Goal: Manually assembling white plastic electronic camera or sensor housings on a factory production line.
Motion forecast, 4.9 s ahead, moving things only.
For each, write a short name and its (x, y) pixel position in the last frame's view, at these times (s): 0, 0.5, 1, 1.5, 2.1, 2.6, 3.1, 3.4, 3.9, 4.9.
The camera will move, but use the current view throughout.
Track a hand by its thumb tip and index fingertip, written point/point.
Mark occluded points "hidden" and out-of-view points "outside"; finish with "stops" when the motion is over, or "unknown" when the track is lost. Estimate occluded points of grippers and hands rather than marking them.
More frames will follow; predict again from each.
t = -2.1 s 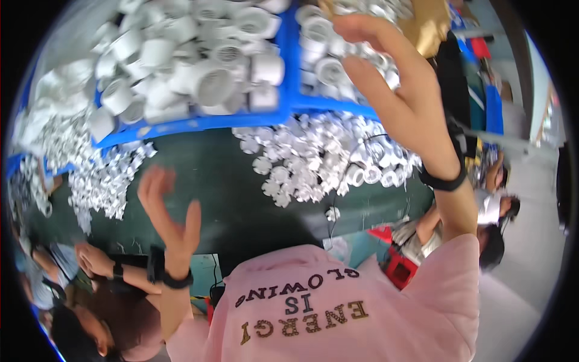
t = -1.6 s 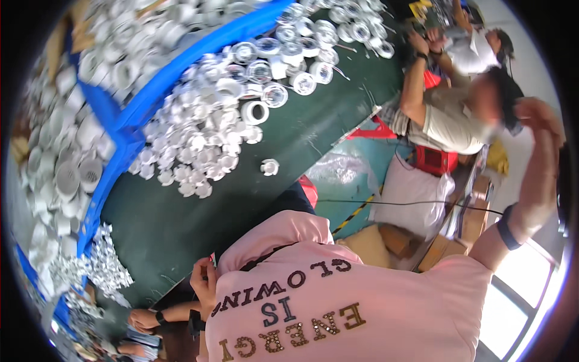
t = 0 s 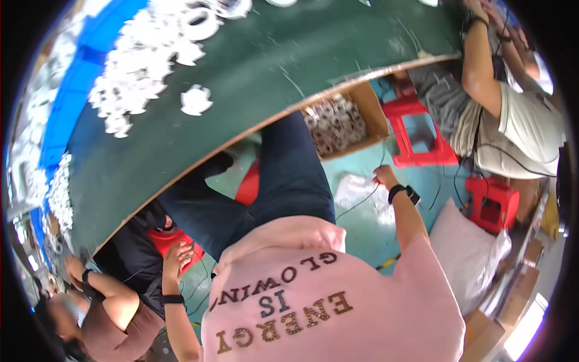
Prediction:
white motor housing with wire: hidden (224, 10) (233, 10) (216, 59) (243, 35) (236, 39) (208, 26) (131, 141) (123, 157) (132, 176)
white fan blade: hidden (135, 75) (135, 75) (135, 75) (135, 75) (137, 61) (83, 66) (82, 171) (112, 154) hidden
white fan blade: hidden hidden hidden hidden hidden (200, 92) (176, 90) stops
white plastic ring: hidden hidden hidden hidden hidden hidden hidden hidden (167, 171) (152, 165)
left hand: (172, 248)/(180, 247) (200, 220)/(194, 201) (189, 166)/(171, 134) (197, 85)/(194, 59) (193, 70)/(180, 59) (189, 78)/(177, 64) (168, 111)/(181, 93) (112, 129)/(151, 104) (102, 154)/(125, 120) (126, 166)/(145, 147)
right hand: (368, 174)/(368, 177) (326, 184)/(325, 174) (253, 21)/outside (239, 65)/(212, 38) (256, 40)/(255, 16) (251, 44)/(246, 19) (216, 39)/(218, 12) (148, 48)/(152, 27) (164, 192)/(173, 147) (153, 184)/(140, 139)

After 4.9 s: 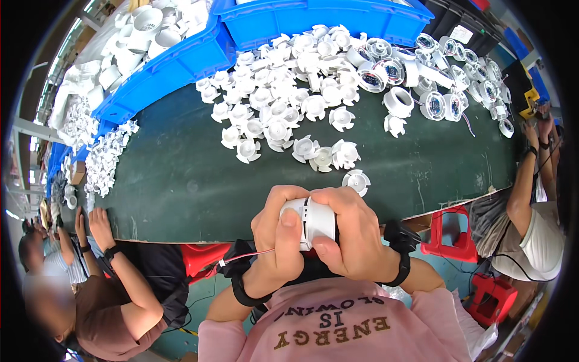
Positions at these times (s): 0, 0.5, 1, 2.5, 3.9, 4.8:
white motor housing with wire: (293, 224) (294, 222) (298, 230) (373, 201) (318, 220) (162, 189)
white plastic ring: (320, 224) (323, 221) (325, 229) (354, 182) hidden hidden
white cup-shaped grille shell: hidden hidden hidden (300, 217) (301, 213) (168, 190)
left hand: (291, 212)/(303, 195) (294, 210)/(306, 194) (298, 220)/(307, 201) (306, 242)/(310, 172) (333, 237)/(290, 179) (171, 193)/(146, 182)
right hand: (310, 240)/(320, 195) (319, 237)/(320, 193) (316, 245)/(320, 202) (363, 218)/(369, 157) (331, 243)/(339, 190) (375, 75)/(377, 59)

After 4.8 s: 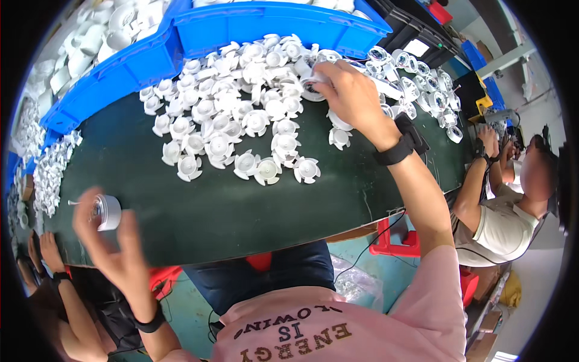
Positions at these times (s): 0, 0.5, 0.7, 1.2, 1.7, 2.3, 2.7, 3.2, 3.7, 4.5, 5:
white motor housing with wire: (313, 88) (351, 179) (344, 179) (324, 159) (338, 162) (328, 149) (273, 243) (245, 221) (238, 233) (241, 243) (253, 256)
white fan blade: (307, 169) (307, 169) (307, 169) (307, 169) (307, 169) (311, 151) (243, 268) (264, 225) (266, 231) (270, 240) hidden
white fan blade: hidden hidden hidden hidden (310, 194) (296, 185) (310, 158) stops
white plastic ring: (338, 119) (338, 119) (338, 119) (338, 119) (338, 119) (338, 119) (337, 112) (292, 214) (269, 230) (291, 239) (283, 255)
left hand: (111, 219)/(86, 206) (284, 167)/(295, 150) (287, 162)/(295, 149) (289, 160)/(286, 156) (297, 214)/(299, 207) (294, 212)/(296, 206) (242, 224)/(290, 205) (232, 208)/(251, 182) (236, 221)/(247, 202) (238, 241)/(247, 207) (255, 257)/(256, 216)
right hand: (317, 85)/(321, 69) (368, 174)/(358, 152) (340, 186)/(354, 148) (334, 161)/(326, 133) (353, 169)/(345, 137) (326, 154)/(324, 131) (338, 134)/(338, 108) (292, 243)/(303, 190) (270, 248)/(268, 196) (287, 264)/(279, 205) (282, 281)/(268, 220)

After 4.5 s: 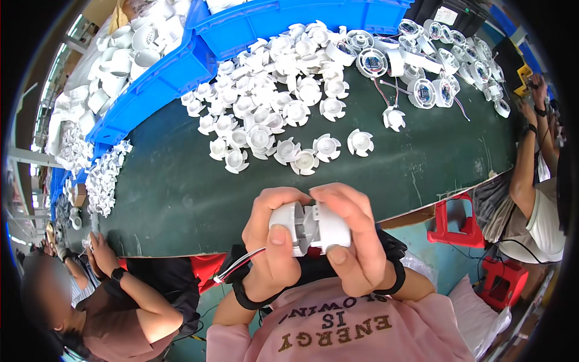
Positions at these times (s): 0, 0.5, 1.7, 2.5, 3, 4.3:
white motor housing with wire: (286, 229) (296, 240) (358, 197) (314, 192) (279, 226) (294, 239)
white plastic ring: (333, 226) (324, 241) (343, 185) (323, 180) (281, 213) hidden
white cup-shaped grille shell: hidden hidden (147, 71) (193, 131) (241, 187) (278, 234)
left hand: (281, 227)/(294, 195) (297, 243)/(302, 203) (159, 69)/(135, 65) (106, 81)/(96, 73) (251, 206)/(260, 161) (303, 255)/(279, 201)
right hand: (329, 251)/(322, 191) (322, 267)/(311, 206) (342, 212)/(365, 164) (327, 209)/(347, 163) (307, 246)/(315, 186) (295, 264)/(303, 208)

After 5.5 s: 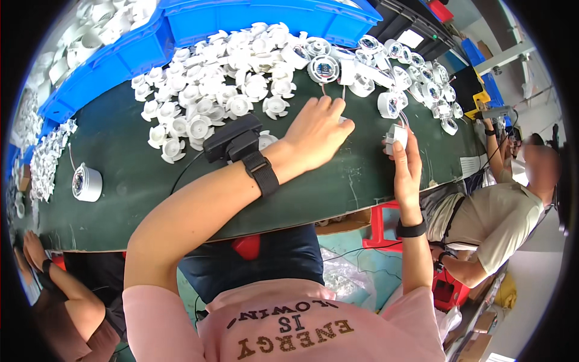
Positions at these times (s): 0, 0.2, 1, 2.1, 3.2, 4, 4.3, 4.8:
white motor housing with wire: (398, 138) (400, 142) (352, 135) (221, 202) (226, 196) (175, 212) (212, 204) (216, 217)
white fan blade: (388, 143) (388, 143) (342, 138) hidden (247, 216) (209, 213) (239, 205) (232, 216)
white plastic ring: hidden hidden hidden hidden hidden (240, 114) (253, 205) (246, 215)
left hand: (338, 135)/(344, 123) (348, 133)/(347, 129) (280, 229)/(283, 208) (334, 314)/(343, 245) (210, 201)/(235, 176) (166, 203)/(197, 188) (218, 186)/(217, 181) (198, 189)/(225, 194)
right hand: (394, 143)/(398, 123) (400, 144)/(399, 127) (355, 141)/(360, 114) (225, 224)/(203, 182) (234, 165)/(235, 148) (255, 122)/(255, 98) (248, 238)/(247, 172) (240, 252)/(239, 203)

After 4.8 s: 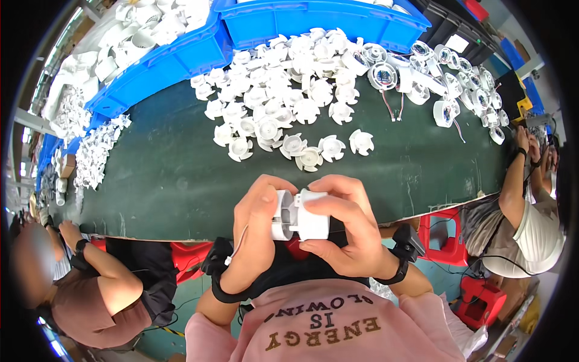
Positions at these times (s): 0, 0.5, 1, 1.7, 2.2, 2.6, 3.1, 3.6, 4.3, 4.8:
white motor housing with wire: (282, 215) (285, 228) (328, 208) (349, 219) (332, 214) (317, 232) (310, 230) (162, 193) (149, 180) (149, 180)
white motor housing with wire: (383, 76) (383, 76) (383, 76) (383, 76) (383, 76) (383, 76) (383, 76) (382, 76) (385, 135) (376, 135)
white plastic ring: (313, 215) (309, 231) (338, 206) (329, 208) hidden hidden hidden hidden hidden hidden
white cup-shaped grille shell: hidden hidden hidden (181, 32) (303, 215) (296, 233) (292, 226) (158, 192) (155, 181) (155, 181)
left hand: (268, 188)/(290, 194) (278, 213)/(294, 200) (335, 259)/(318, 171) (196, 41)/(176, 18) (291, 246)/(302, 194) (303, 255)/(297, 208) (306, 241)/(298, 197) (151, 185)/(158, 175) (265, 215)/(253, 189) (265, 213)/(252, 187)
right hand: (303, 250)/(309, 204) (290, 261)/(293, 197) (308, 241)/(345, 176) (323, 235)/(351, 185) (322, 245)/(329, 186) (320, 262)/(313, 206) (310, 262)/(318, 201) (393, 93)/(383, 61) (387, 145)/(382, 117) (376, 148)/(379, 113)

